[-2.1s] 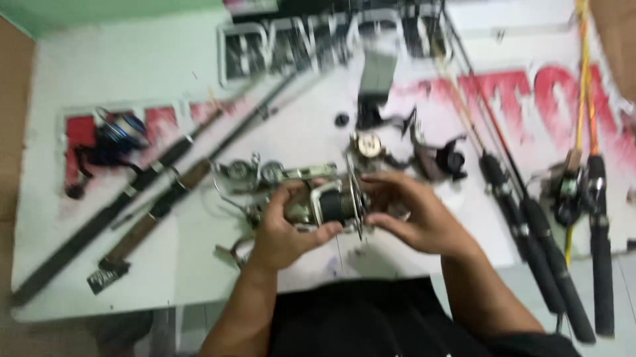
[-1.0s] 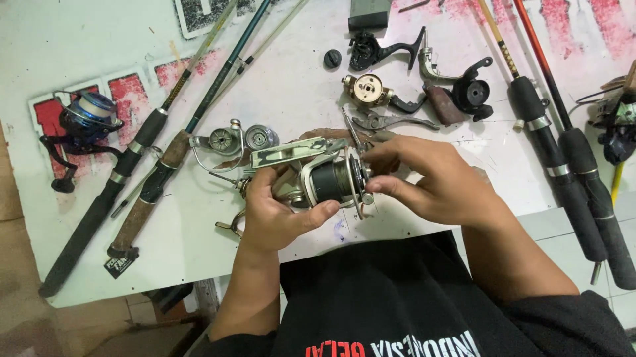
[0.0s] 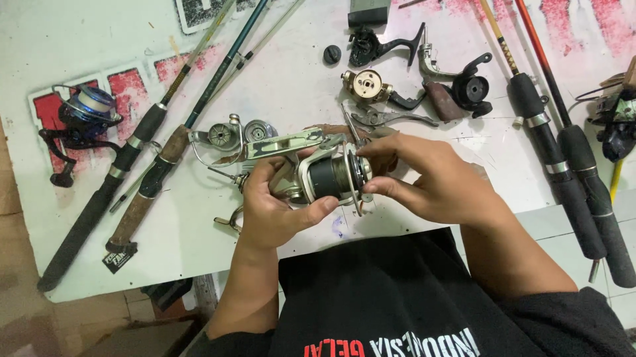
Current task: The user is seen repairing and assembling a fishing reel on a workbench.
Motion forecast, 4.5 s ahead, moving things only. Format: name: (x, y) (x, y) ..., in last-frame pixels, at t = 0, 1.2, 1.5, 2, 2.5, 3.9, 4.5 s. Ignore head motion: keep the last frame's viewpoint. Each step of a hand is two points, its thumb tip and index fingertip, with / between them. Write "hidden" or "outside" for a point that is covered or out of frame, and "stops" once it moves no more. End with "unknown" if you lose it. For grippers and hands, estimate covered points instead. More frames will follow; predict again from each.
right hand: (364, 183)/(360, 150) (364, 192)/(360, 163) (368, 184)/(363, 169) (363, 186)/(363, 174) (371, 182)/(366, 154) (364, 167)/(363, 178) (365, 170)/(360, 173)

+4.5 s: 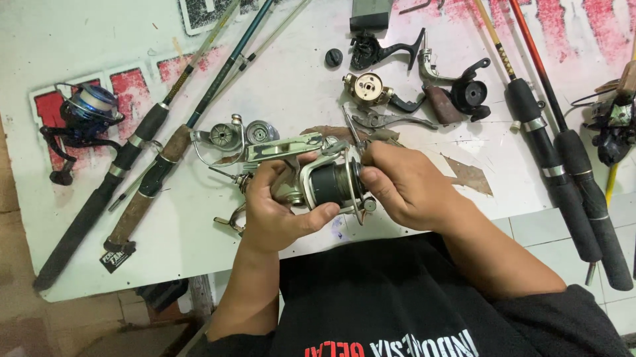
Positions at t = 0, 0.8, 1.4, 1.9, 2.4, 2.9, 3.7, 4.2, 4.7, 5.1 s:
silver spinning reel with dark spool: (318, 183) (315, 185) (318, 189) (316, 181) (312, 175) (315, 170) (320, 157) (315, 159) (326, 173) (323, 178)
left hand: (338, 215)/(311, 157) (338, 210)/(308, 155) (336, 217)/(316, 156) (316, 196)/(312, 146) (318, 186)/(310, 139) (327, 186)/(309, 139) (328, 175)/(311, 132) (330, 185)/(298, 142) (347, 203)/(314, 150) (339, 204)/(314, 156)
right hand: (366, 170)/(361, 173) (363, 183)/(368, 182) (365, 201)/(373, 182) (363, 198)/(355, 168) (357, 183)/(357, 163) (361, 175)/(363, 157) (350, 179)/(354, 126) (367, 172)/(363, 126) (354, 182)/(350, 137) (357, 181)/(350, 151)

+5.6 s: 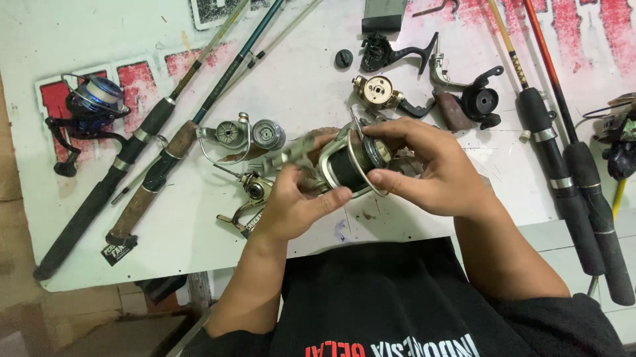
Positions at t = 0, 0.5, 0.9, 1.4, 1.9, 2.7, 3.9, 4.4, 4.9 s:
silver spinning reel with dark spool: (338, 165) (337, 169) (342, 168) (325, 157) (340, 145) (338, 142) (331, 160) (330, 136) (355, 142)
left hand: (350, 198)/(338, 142) (339, 191)/(333, 146) (320, 164)/(338, 141) (280, 147)/(292, 146) (320, 157)/(319, 145) (319, 158)/(311, 132) (301, 154)/(307, 129) (301, 135)/(313, 118) (339, 157)/(343, 119)
right hand: (368, 178)/(366, 132) (366, 182)/(363, 139) (372, 162)/(370, 143) (358, 181)/(362, 146) (370, 155)/(373, 138) (383, 153)/(385, 129) (392, 146)/(365, 97) (375, 161)/(367, 110) (384, 155)/(381, 112)

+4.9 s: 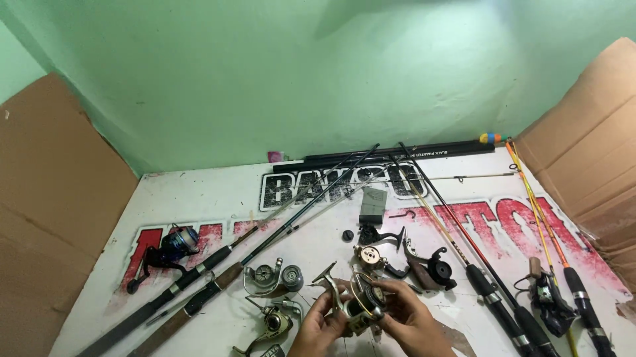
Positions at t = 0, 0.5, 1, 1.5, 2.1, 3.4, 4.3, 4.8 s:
silver spinning reel with dark spool: (354, 304) (343, 302) (339, 303) (342, 289) (347, 294) (336, 304) (341, 313) (342, 314)
left hand: (343, 312)/(345, 289) (317, 294)/(334, 286) (315, 295)/(333, 287) (348, 307)/(331, 279) (350, 311)/(337, 277) (317, 301)/(316, 290) (354, 345)/(332, 301) (356, 341)/(333, 305)
right hand: (374, 315)/(370, 285) (368, 318)/(365, 290) (365, 317)/(362, 290) (368, 306)/(368, 292) (376, 300)/(375, 300) (374, 314)/(377, 287) (368, 318)/(363, 296) (367, 317)/(365, 298)

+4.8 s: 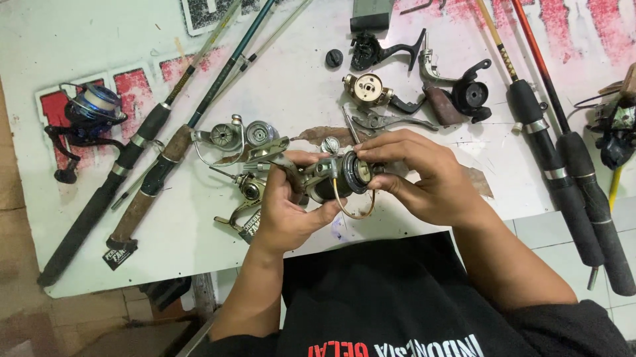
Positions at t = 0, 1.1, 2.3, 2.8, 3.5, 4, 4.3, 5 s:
silver spinning reel with dark spool: (328, 178) (330, 165) (327, 156) (324, 151) (333, 162) (340, 160) (333, 147) (332, 156)
left hand: (350, 207)/(316, 164) (344, 192)/(317, 145) (329, 179)/(305, 127) (339, 175)/(307, 130) (339, 190)/(314, 143) (323, 173)/(315, 136) (314, 164)/(304, 136) (312, 171)/(304, 143)
right hand: (365, 179)/(360, 153) (375, 156)/(365, 129) (386, 139)/(381, 107) (379, 159)/(374, 141) (386, 144)/(377, 117) (401, 123)/(386, 113) (393, 143)/(375, 128) (387, 145)/(381, 111)

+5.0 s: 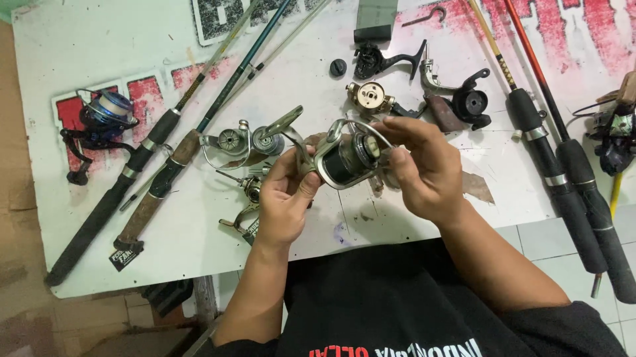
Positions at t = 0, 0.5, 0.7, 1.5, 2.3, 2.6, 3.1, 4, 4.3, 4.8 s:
silver spinning reel with dark spool: (337, 161) (335, 164) (332, 159) (338, 164) (350, 163) (353, 165) (359, 166) (340, 145) (338, 153) (349, 149)
left hand: (317, 175)/(310, 148) (309, 178)/(303, 149) (308, 170)/(300, 143) (337, 184)/(322, 136) (321, 165)/(328, 135) (340, 189)/(336, 133) (345, 187)/(346, 144) (324, 162)/(323, 124) (317, 170)/(323, 129) (324, 170)/(335, 129)
right hand: (391, 151)/(385, 118) (402, 132)/(387, 117) (395, 146)/(383, 124) (365, 190)/(366, 134) (405, 141)/(391, 115) (400, 142)/(387, 106) (401, 157)/(390, 107) (380, 174)/(381, 126) (380, 170)/(373, 122) (412, 119)/(389, 104)

